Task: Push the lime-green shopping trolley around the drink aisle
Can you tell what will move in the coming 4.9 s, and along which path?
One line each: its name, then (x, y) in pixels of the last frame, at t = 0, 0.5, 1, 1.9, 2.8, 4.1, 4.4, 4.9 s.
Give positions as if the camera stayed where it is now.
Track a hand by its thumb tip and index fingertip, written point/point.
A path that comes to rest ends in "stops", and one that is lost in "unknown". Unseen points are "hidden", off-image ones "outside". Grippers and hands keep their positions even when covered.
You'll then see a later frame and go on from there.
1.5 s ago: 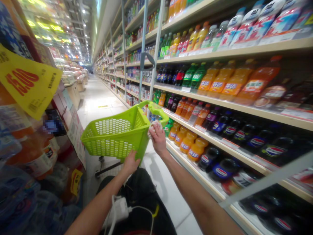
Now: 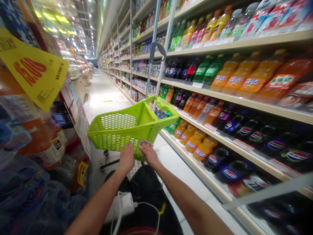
small crumpled white cloth: (144, 145) (134, 138) (123, 133) (112, 144) (102, 135) (126, 133) (132, 141) (140, 131)
left hand: (132, 157)/(134, 145) (123, 156)/(125, 144) (113, 156)/(113, 144) (103, 160)/(103, 149) (99, 159)/(96, 149) (118, 154)/(118, 141) (122, 154)/(122, 141) (128, 151)/(128, 138)
right hand: (143, 150)/(138, 147) (133, 145)/(128, 142) (121, 141)/(117, 139) (110, 153)/(107, 151) (102, 145)/(96, 143) (126, 144)/(120, 140) (131, 150)/(127, 146) (139, 141)/(134, 137)

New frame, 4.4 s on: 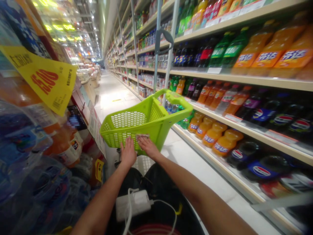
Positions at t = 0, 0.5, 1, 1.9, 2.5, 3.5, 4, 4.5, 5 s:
small crumpled white cloth: (142, 138) (150, 128) (178, 111) (157, 129) (145, 131) (126, 139) (119, 143) (111, 140) (122, 131)
left hand: (134, 152)/(132, 139) (139, 149)/(138, 135) (150, 144)/(150, 130) (148, 147)/(149, 134) (136, 148)/(135, 136) (119, 155)/(118, 143) (111, 156)/(110, 146) (109, 159)/(106, 150) (115, 157)/(113, 146)
right hand: (142, 147)/(138, 143) (150, 138)/(144, 134) (175, 121)/(170, 114) (158, 138)/(151, 133) (145, 139)/(139, 135) (127, 147)/(121, 145) (118, 152)/(114, 150) (111, 149)/(108, 147) (122, 141)/(117, 138)

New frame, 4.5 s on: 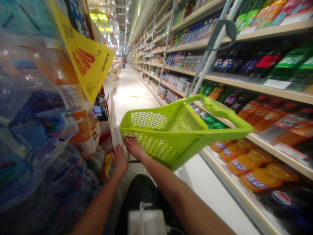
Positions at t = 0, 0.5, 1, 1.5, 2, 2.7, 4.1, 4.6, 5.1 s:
small crumpled white cloth: (129, 138) (144, 131) (152, 135) (171, 131) (227, 123) (201, 130) (215, 128) (195, 130) (197, 128)
left hand: (124, 158)/(122, 146) (131, 158)/(130, 145) (141, 154)/(141, 140) (152, 144)/(153, 129) (157, 149)/(157, 133) (155, 155)/(157, 138) (154, 155)/(156, 138) (152, 153)/(151, 136) (145, 152)/(145, 136)
right hand: (127, 147)/(124, 144) (143, 143)/(138, 138) (151, 146)/(145, 141) (169, 142)/(162, 135) (231, 132)/(220, 123) (213, 129)/(212, 126) (220, 133)/(213, 127) (200, 135)/(193, 131) (199, 136)/(191, 129)

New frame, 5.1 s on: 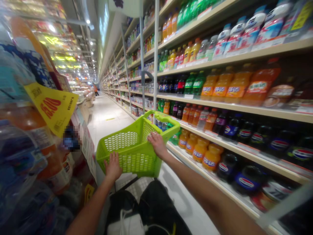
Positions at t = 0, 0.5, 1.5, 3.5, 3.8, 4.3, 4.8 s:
lime-green shopping trolley: (134, 146) (134, 147) (134, 144) (136, 143) (134, 143) (131, 142) (130, 141)
small crumpled white cloth: (151, 136) (160, 132) (139, 141) (146, 151) (145, 151) (141, 150) (131, 152)
left hand: (119, 168)/(117, 153) (116, 166)/(116, 152) (115, 171)/(116, 156) (125, 167)/(128, 155) (122, 169)/(123, 155) (120, 168)/(121, 155) (119, 168)/(121, 155)
right hand: (153, 141)/(148, 138) (161, 137)/(156, 132) (140, 144)/(136, 141) (148, 154)/(144, 150) (147, 154)/(143, 150) (141, 155)/(138, 151) (134, 156)/(130, 152)

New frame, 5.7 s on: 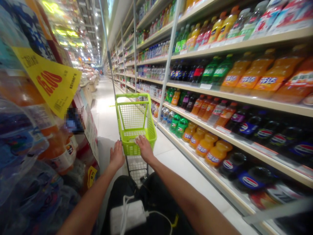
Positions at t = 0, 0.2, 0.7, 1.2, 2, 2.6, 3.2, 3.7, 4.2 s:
small crumpled white cloth: (137, 140) (132, 140) (140, 140) (142, 140) (149, 149) (149, 144) (130, 139) hidden hidden
left hand: (122, 155)/(121, 142) (126, 155)/(128, 143) (132, 154)/(135, 143) (135, 150)/(137, 139) (147, 150)/(149, 141) (152, 147)/(148, 139) (128, 140)/(130, 134) (143, 143)/(143, 141) (134, 142)/(137, 136)
right hand: (138, 145)/(135, 140) (132, 146)/(129, 142) (141, 145)/(137, 140) (143, 144)/(141, 137) (152, 151)/(151, 145) (160, 152)/(156, 144) (153, 147)/(148, 138) (152, 149)/(147, 140) (152, 150)/(149, 141)

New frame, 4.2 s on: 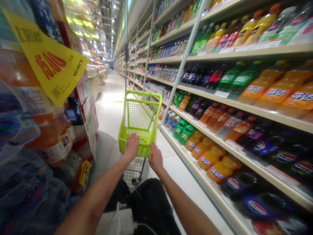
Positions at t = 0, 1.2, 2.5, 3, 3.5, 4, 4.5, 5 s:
small crumpled white cloth: hidden hidden hidden hidden (124, 162) (119, 143) (125, 150) hidden
left hand: (134, 143)/(138, 136) (132, 143)/(136, 137) (123, 142)/(127, 135) (128, 147)/(132, 139) (120, 150)/(130, 154) (113, 152)/(115, 152) (119, 163)/(117, 153) (125, 166)/(126, 153)
right hand: (152, 154)/(150, 143) (154, 155)/(152, 145) (155, 153)/(152, 142) (155, 155)/(152, 143) (121, 169)/(123, 155) (120, 151)/(116, 145) (127, 159)/(123, 154) (133, 164)/(130, 159)

